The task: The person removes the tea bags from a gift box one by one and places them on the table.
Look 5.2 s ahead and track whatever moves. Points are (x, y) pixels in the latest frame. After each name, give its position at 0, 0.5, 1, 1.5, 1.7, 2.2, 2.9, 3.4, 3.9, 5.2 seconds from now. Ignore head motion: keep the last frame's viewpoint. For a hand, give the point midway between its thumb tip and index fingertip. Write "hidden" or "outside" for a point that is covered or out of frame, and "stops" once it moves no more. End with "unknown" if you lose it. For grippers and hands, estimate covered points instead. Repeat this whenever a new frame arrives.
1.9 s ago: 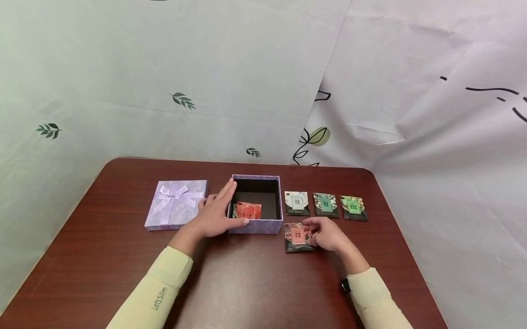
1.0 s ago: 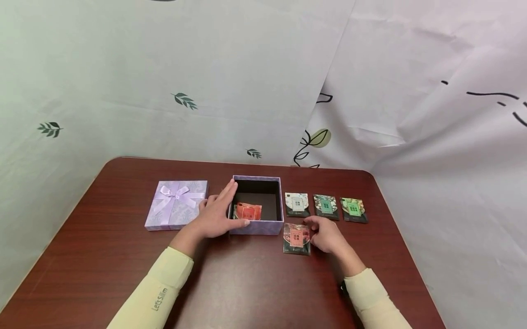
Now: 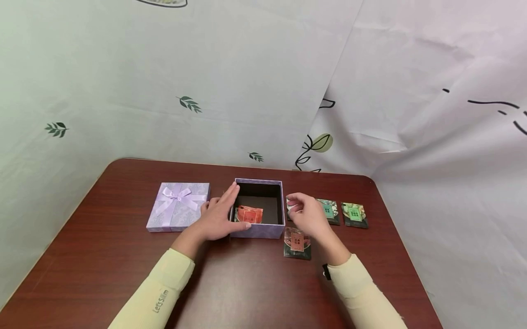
right hand: (285, 206) (270, 206) (260, 210) (258, 213) (258, 213) (256, 218) (255, 219) (251, 218) (248, 217) (243, 213)

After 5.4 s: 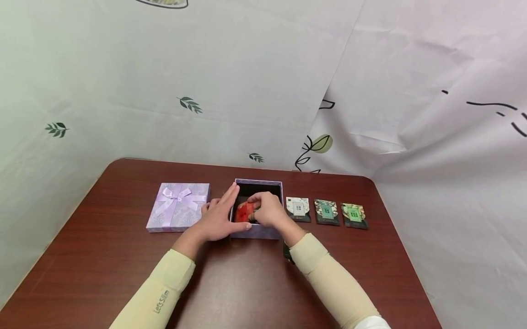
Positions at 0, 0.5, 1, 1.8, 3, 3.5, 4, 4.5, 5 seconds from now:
bright red tea bag packet: (245, 213) (246, 211) (254, 209) (270, 209) (299, 218) (310, 228) (319, 234) (329, 240) (331, 243)
right hand: (243, 211) (247, 209) (255, 206) (274, 206) (303, 217) (315, 225) (324, 232) (334, 237) (337, 244)

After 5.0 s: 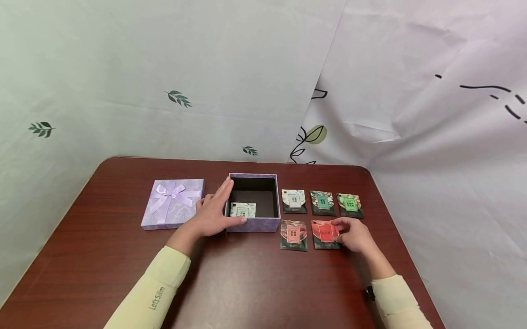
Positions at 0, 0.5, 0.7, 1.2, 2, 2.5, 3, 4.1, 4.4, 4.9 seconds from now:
right hand: (333, 235) (333, 236) (332, 234) (327, 225) (291, 202) (271, 200) (253, 204) (250, 209) (249, 214) (246, 210)

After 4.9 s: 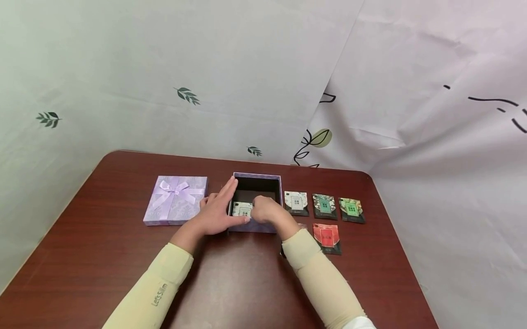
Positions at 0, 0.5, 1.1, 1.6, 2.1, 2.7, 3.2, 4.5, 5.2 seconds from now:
white tea bag packet: (243, 210) (242, 210) (242, 208) (243, 205) (245, 202) (259, 199) (273, 202) (314, 216) (336, 227)
right hand: (249, 210) (247, 210) (244, 208) (242, 204) (245, 200) (262, 197) (279, 201) (320, 216) (345, 227)

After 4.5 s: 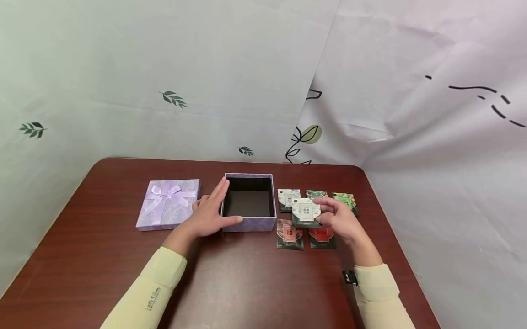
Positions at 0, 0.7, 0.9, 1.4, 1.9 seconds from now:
white tea bag packet: (306, 212) (329, 222) (338, 226) (349, 233) hidden
right hand: (313, 211) (339, 222) (346, 224) (357, 233) unknown

